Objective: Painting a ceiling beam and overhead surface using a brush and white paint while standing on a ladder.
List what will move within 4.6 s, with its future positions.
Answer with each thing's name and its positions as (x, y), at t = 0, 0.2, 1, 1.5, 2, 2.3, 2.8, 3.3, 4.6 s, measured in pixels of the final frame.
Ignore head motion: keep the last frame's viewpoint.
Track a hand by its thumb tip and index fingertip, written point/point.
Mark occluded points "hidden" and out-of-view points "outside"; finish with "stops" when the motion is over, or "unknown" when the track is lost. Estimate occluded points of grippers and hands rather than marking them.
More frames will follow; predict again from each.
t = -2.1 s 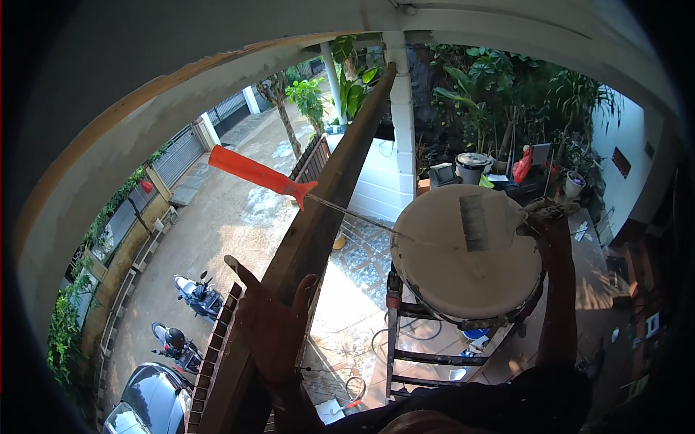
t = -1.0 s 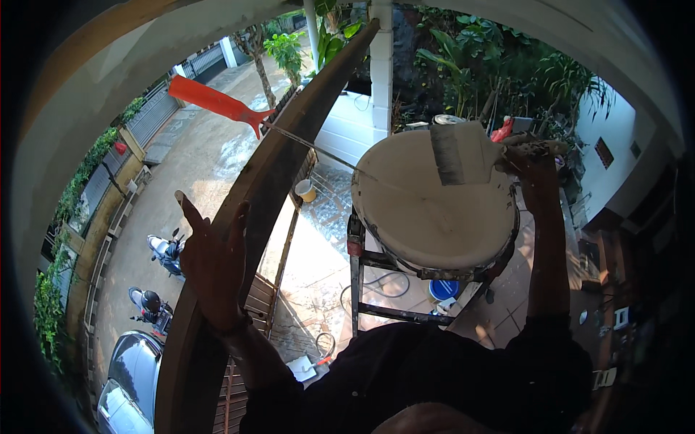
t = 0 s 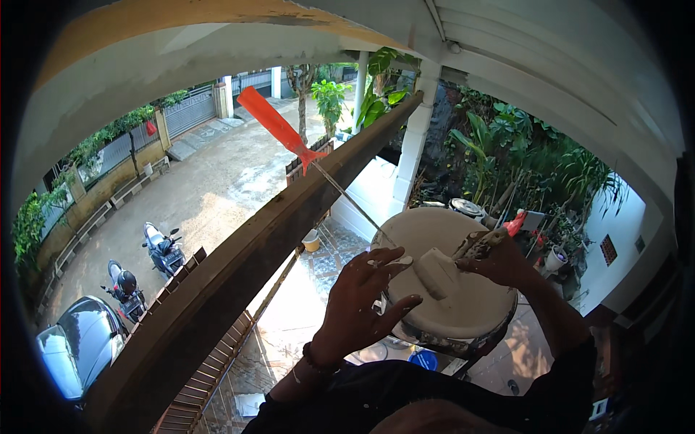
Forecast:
wide paint brush: (446, 268) (458, 257) (503, 234) (422, 107) (368, 50) (341, 46) (360, 42) (360, 42) (398, 92)
left hand: (415, 302)/(405, 265) (414, 296)/(406, 260) (288, 253)/(275, 240) (273, 212)/(246, 205) (286, 212)/(249, 207) (285, 214)/(247, 208) (288, 213)/(247, 204) (290, 214)/(244, 204) (345, 178)/(326, 153)
right hand: (460, 263)/(463, 255) (477, 254)/(481, 243) (530, 240)/(534, 232) (444, 127)/(441, 104) (361, 76)/(355, 70) (333, 73)/(331, 66) (347, 67)/(345, 61) (338, 64)/(339, 59) (399, 91)/(394, 91)

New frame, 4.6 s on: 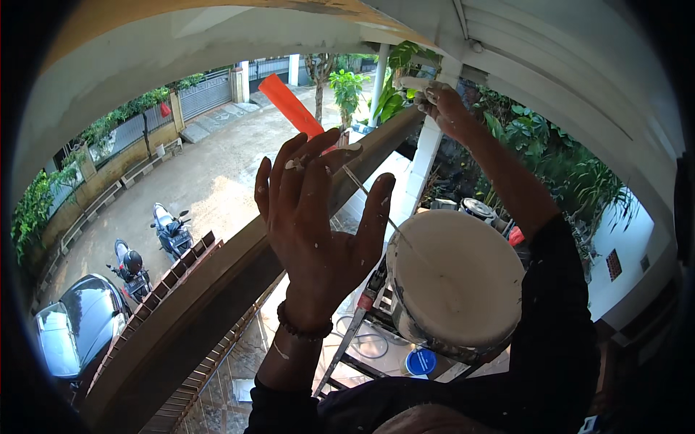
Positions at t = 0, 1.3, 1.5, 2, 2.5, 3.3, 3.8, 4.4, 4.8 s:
wide paint brush: (420, 88) (385, 48) (344, 38) (368, 77) (449, 47) (418, 74) (391, 44) (379, 43) (370, 49)
left hand: (368, 180)/(350, 153) outside outside outside (385, 85)/(357, 68) (371, 104)/(336, 82) (351, 67)/(310, 27) (364, 57)/(326, 37) (353, 58)/(314, 39)
right hand: (422, 87)/(417, 86) (352, 56)/(347, 54) (316, 59)/(319, 56) (349, 101)/(351, 94) (461, 71)/(458, 76) (431, 89)/(433, 100) (376, 51)/(367, 51) (366, 55)/(359, 56) (356, 55)/(349, 57)

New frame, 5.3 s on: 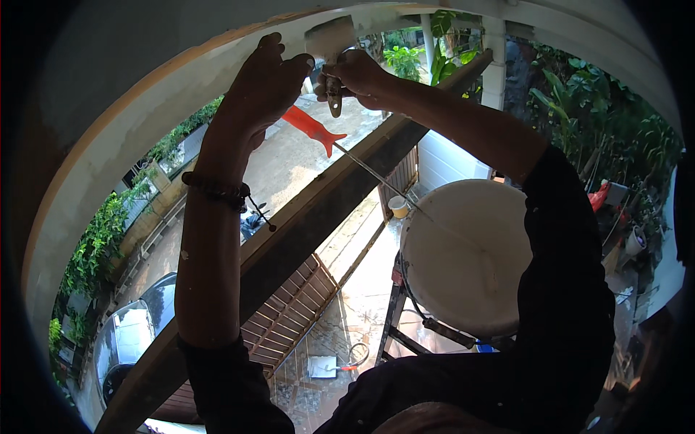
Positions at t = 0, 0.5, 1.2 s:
wide paint brush: (331, 48) (328, 34) (347, 55)
left hand: (306, 60)/(280, 40) (310, 74)/(285, 51) (324, 69)/(300, 57)
right hand: (323, 63)/(321, 68) (316, 57)/(319, 56) (338, 75)/(337, 76)

